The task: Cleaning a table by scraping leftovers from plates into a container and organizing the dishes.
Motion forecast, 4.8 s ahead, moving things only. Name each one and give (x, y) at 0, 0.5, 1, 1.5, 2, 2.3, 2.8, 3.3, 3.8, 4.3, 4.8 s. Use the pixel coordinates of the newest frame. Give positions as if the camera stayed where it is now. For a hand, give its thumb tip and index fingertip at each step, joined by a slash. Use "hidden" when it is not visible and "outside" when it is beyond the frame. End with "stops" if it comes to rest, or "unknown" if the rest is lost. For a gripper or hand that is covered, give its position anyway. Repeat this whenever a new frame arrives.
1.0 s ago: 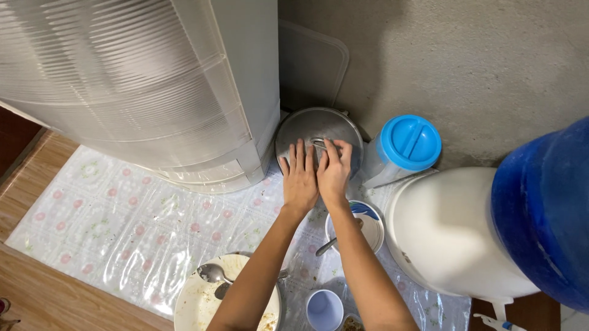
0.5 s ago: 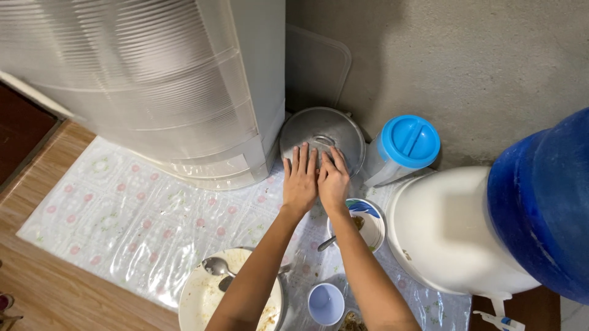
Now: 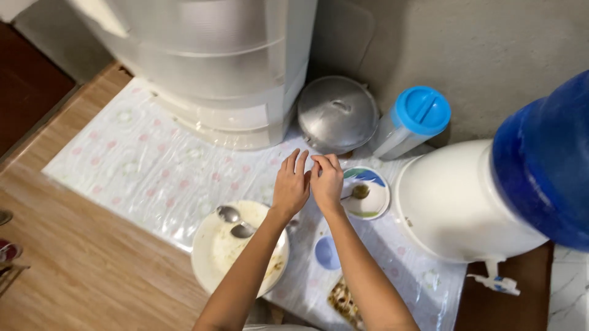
white bowl with blue and green leaf pattern, with spoon: (364, 193) (364, 193) (364, 193) (354, 194) (283, 204) (243, 247) (248, 261) (248, 256) (253, 262) (258, 276) outside
dirty white plates with spoons: (240, 249) (240, 249) (240, 249) (240, 249) (240, 249) (240, 249) (240, 249) (240, 249) (247, 259) (255, 272) outside
left hand: (309, 174)/(305, 151) (310, 217)/(309, 202) (338, 208)/(327, 190) (335, 206)/(328, 195) (262, 224)/(251, 216) (222, 263)/(212, 240) (226, 278)/(219, 255) (217, 247)/(199, 234) (214, 245)/(208, 248) (220, 259)/(213, 258) outside/(255, 326)
right hand: (316, 161)/(314, 156) (317, 207)/(317, 202) (362, 218)/(369, 215) (354, 213)/(365, 210) (291, 231)/(308, 221) (266, 264)/(279, 248) (271, 282)/(281, 257) (277, 256)/(290, 248) (292, 263)/(287, 256) (302, 280)/(298, 271) outside

